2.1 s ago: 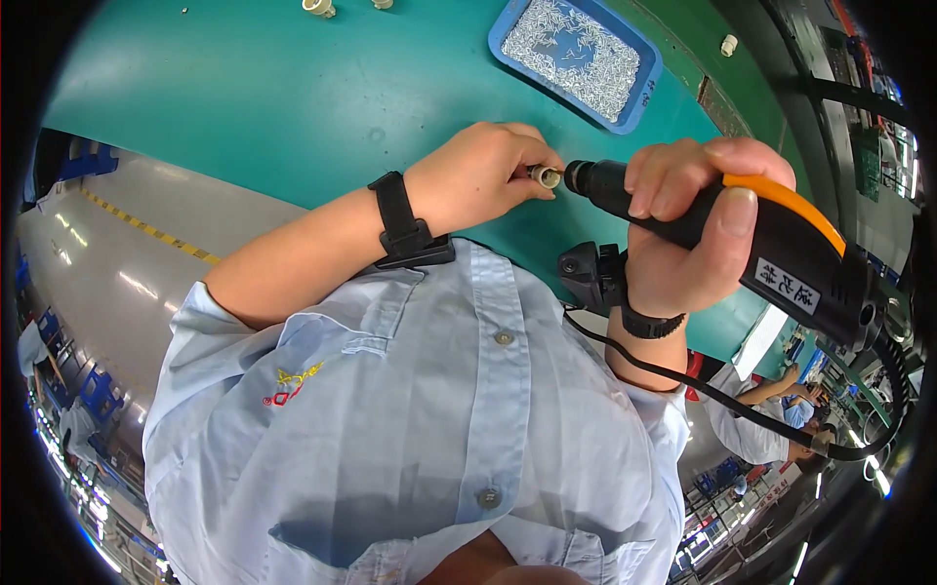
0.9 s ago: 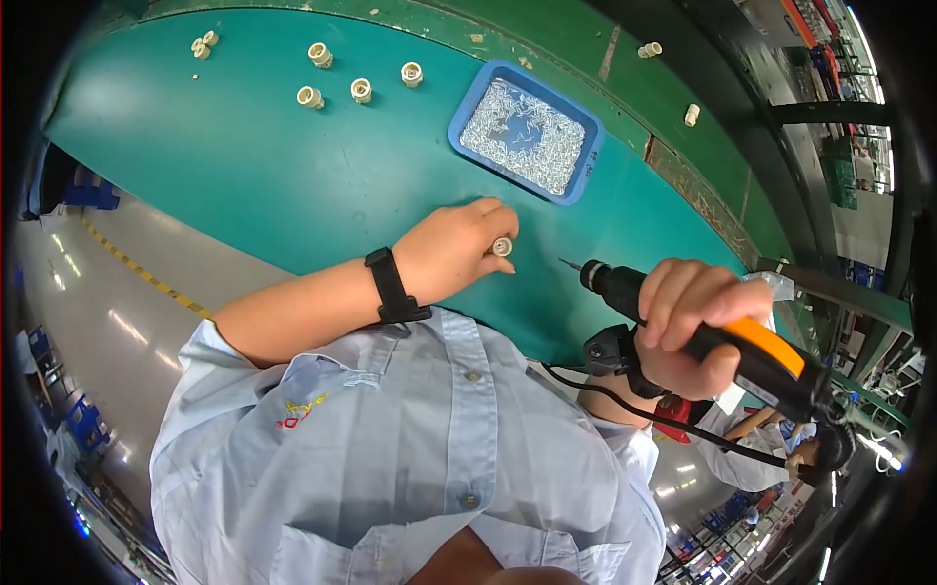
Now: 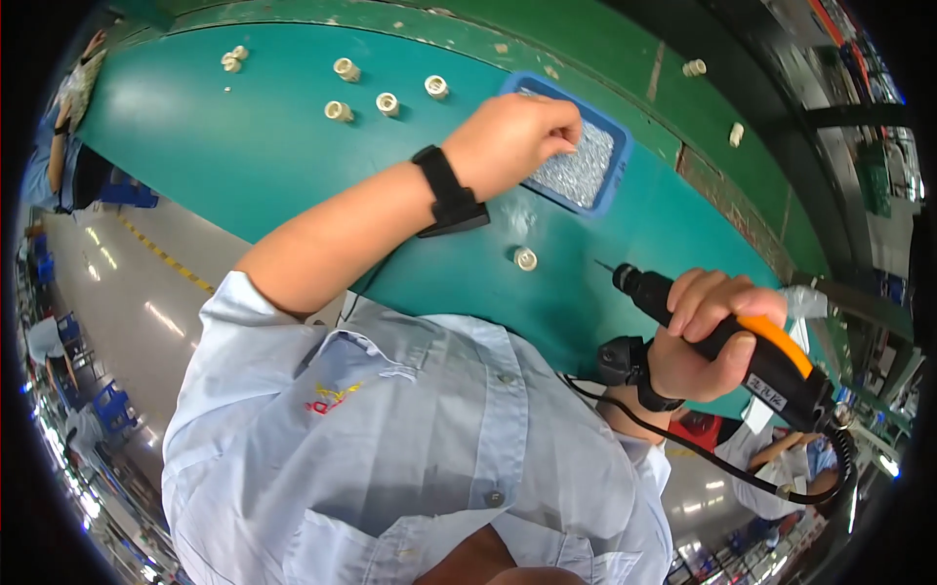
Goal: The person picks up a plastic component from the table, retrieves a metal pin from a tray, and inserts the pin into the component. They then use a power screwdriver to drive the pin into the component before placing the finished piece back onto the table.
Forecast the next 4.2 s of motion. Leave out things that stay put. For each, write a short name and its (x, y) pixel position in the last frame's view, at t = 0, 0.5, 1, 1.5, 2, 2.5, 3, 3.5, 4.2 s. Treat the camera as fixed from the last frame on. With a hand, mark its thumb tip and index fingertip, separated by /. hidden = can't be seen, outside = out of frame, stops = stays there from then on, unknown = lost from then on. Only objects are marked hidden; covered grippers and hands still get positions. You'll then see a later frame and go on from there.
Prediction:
black and orange power screwdriver: (729, 336) (702, 379) (693, 377) (662, 350) (635, 331) (632, 303) (736, 376) (735, 337) (743, 345)
cream plastic socket component: (524, 259) (524, 259) (524, 259) (534, 256) (535, 257) (533, 257) (594, 153) (645, 56) (645, 56)
left hand: (568, 150)/(573, 140) (546, 282)/(547, 273) (543, 285)/(558, 267) (536, 273)/(538, 249) (540, 271)/(536, 251) (535, 270)/(538, 251) (609, 137)/(612, 124) (575, 7)/outside outside
right hand: (755, 359)/(747, 299) (749, 463)/(746, 382) (734, 445)/(727, 356) (693, 406)/(691, 318) (643, 366)/(639, 294) (628, 313)/(621, 265) (776, 426)/(777, 372) (749, 334)/(746, 301) (741, 327)/(743, 303)

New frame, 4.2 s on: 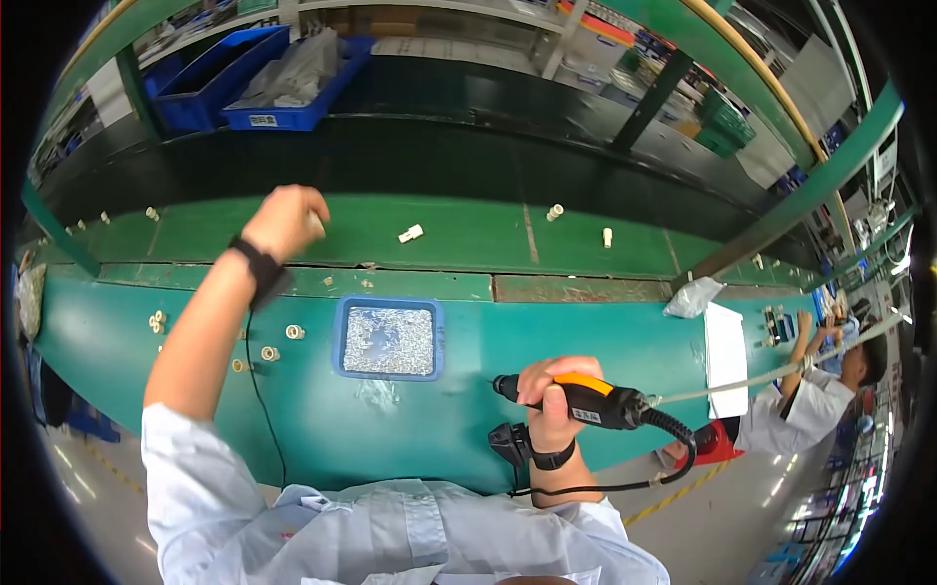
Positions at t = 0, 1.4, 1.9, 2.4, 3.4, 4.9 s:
black and orange power screwdriver: (574, 399) (555, 416) (526, 415) (502, 454) (438, 444) (410, 420)
cream plastic socket component: (315, 222) (383, 421) (383, 421) (382, 420) (380, 419) (374, 417)
left hand: (312, 236)/(318, 230) (394, 350)/(389, 344) (398, 348)/(395, 339) (415, 429)/(411, 421) (398, 430)/(396, 405) (394, 422)/(397, 405)
right hand: (552, 391)/(559, 369) (551, 412)/(552, 385) (520, 416)/(523, 380) (544, 475)/(508, 420) (480, 473)/(446, 412) (425, 432)/(409, 386)

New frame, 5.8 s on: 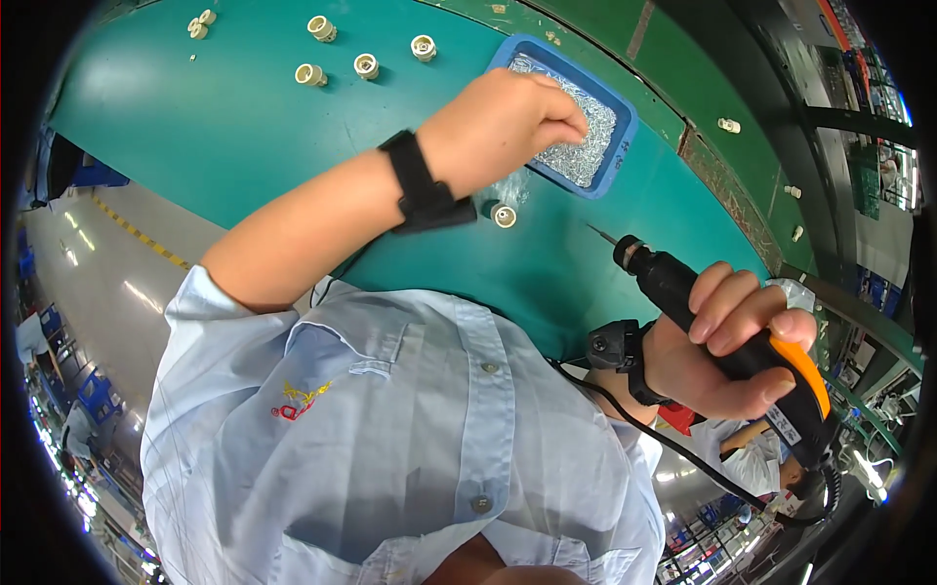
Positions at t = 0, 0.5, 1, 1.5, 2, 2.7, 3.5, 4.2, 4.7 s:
black and orange power screwdriver: (728, 336) (728, 338) (708, 359) (691, 369) (683, 365) (661, 309) (647, 281) (611, 492) (658, 445)
cream plastic socket component: (504, 215) (504, 215) (504, 215) hidden hidden (517, 218) (519, 223) (599, 117) (663, 32)
left hand: (573, 143)/(577, 132) (565, 131)/(575, 122) (532, 251)/(537, 240) (524, 254)/(527, 245) (526, 252)/(529, 241) (514, 233)/(529, 212) (513, 231)/(530, 216) outside outside
right hand: (786, 410)/(791, 321) (791, 435)/(814, 330) (778, 464)/(784, 365) (759, 478)/(773, 367) (745, 458)/(747, 338) (711, 378)/(698, 249) (643, 280)/(628, 224) unknown

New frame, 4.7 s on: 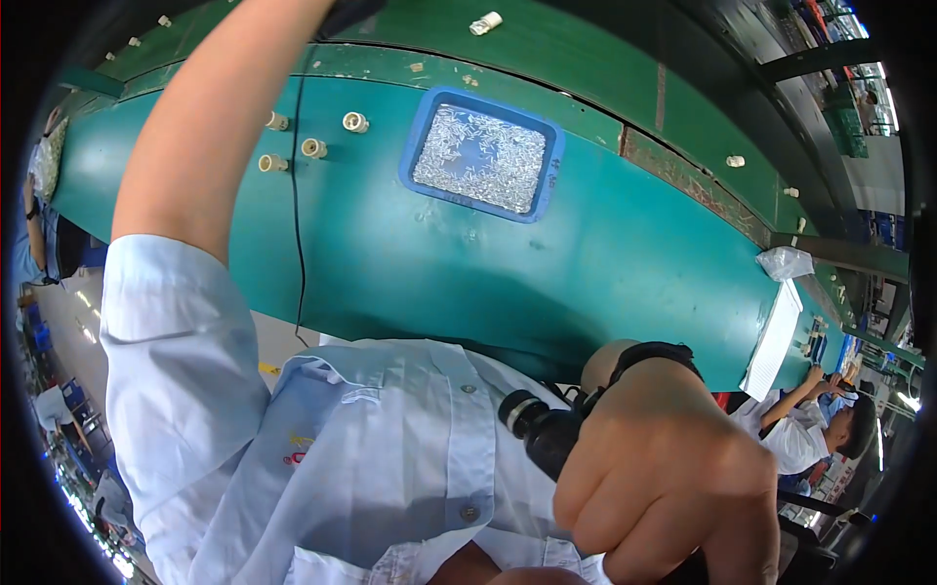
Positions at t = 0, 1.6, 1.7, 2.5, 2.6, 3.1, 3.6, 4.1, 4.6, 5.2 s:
black and orange power screwdriver: (556, 439) (657, 343) (661, 354) (660, 362) (663, 354) (652, 318) (610, 384) (598, 375) (591, 365) (537, 320)
cream plastic socket component: hidden (420, 239) (466, 276) (465, 271) (465, 271) (465, 271) (471, 269) (477, 268) (483, 266) (487, 267)
left hand: outside (438, 252)/(443, 237) (471, 288)/(479, 273) (502, 185)/(500, 177) (505, 169)/(499, 164) (500, 161)/(507, 146) (472, 280)/(471, 269) (478, 294)/(470, 284) (486, 287)/(491, 263) (486, 287)/(491, 265)

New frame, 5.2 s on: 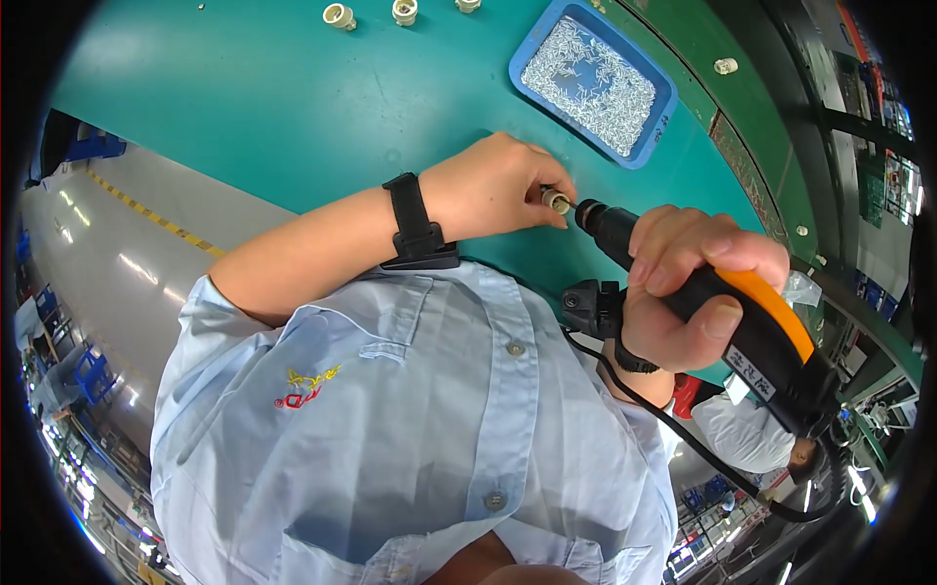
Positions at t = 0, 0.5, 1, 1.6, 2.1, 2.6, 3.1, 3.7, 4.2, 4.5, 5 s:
black and orange power screwdriver: (710, 300) (714, 281) (752, 345) (764, 342) (755, 336) (738, 326) (747, 344) (742, 335) (718, 319) (714, 307) (719, 276)
cream plastic socket component: (556, 202) (560, 203) (519, 236) (519, 236) (511, 221) (501, 205) (490, 187) (561, 190) (563, 197) stops
left hand: (557, 224)/(566, 201) (553, 223)/(568, 196) (593, 114)/(595, 99) (585, 148)/(594, 139) (568, 206)/(573, 191) (485, 215)/(489, 173) (486, 209)/(489, 186) (560, 208)/(565, 184) (562, 213)/(557, 188) stops
right hand: (731, 332)/(717, 246) (727, 316)/(717, 232) (787, 399)/(792, 323) (810, 429)/(833, 347) (807, 429)/(819, 338) (792, 406)/(801, 299) (800, 418)/(818, 334) (780, 413)/(796, 322) (733, 354)/(733, 271) (732, 345)/(730, 264) (730, 296)/(717, 235)

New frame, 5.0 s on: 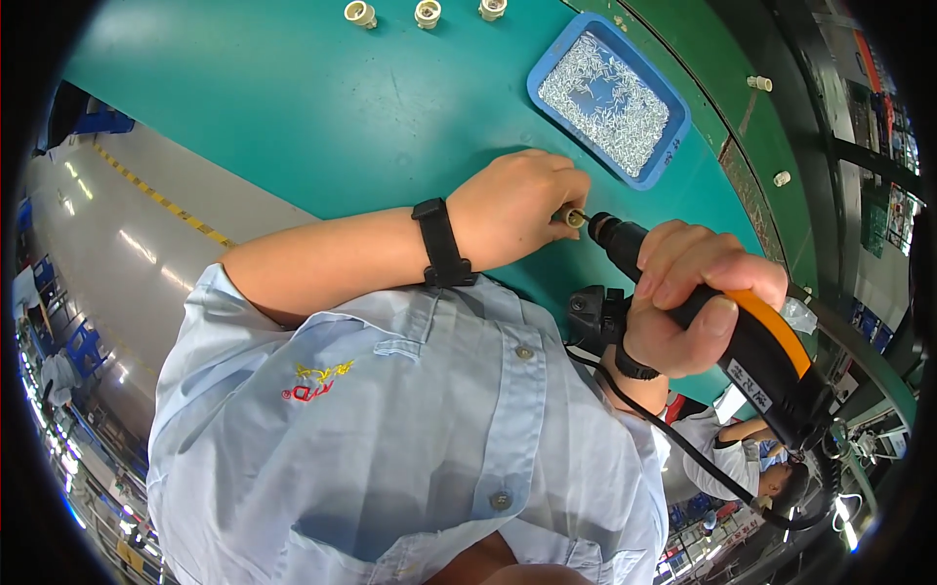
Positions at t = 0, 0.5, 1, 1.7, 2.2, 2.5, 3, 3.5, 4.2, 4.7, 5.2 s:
black and orange power screwdriver: (717, 312) (759, 395) (759, 377) (751, 391) (754, 383) (755, 385) (756, 391) (727, 406) (705, 348) (707, 322) (742, 390)
cream plastic socket component: (572, 218) outside outside hidden hidden hidden hidden hidden hidden hidden hidden
cream plastic socket component: (492, 7) (492, 7) (529, 80) (571, 187) (552, 229) (552, 229) (552, 229) (554, 225) (555, 222) (560, 223) (551, 220)
left hand: (568, 231)/(567, 209) (642, 16)/outside (513, 0)/outside (531, 215)/(539, 210) (594, 135)/(591, 117) (611, 103)/(610, 93) (592, 224)/(600, 209) (558, 251)/(569, 240) (549, 241)/(565, 219) (554, 242)/(568, 219) (595, 174)/(611, 155)
right hand: (727, 333)/(719, 271) (779, 462)/(795, 413) (775, 408)/(782, 361) (768, 433)/(784, 373) (770, 425)/(783, 371) unknown

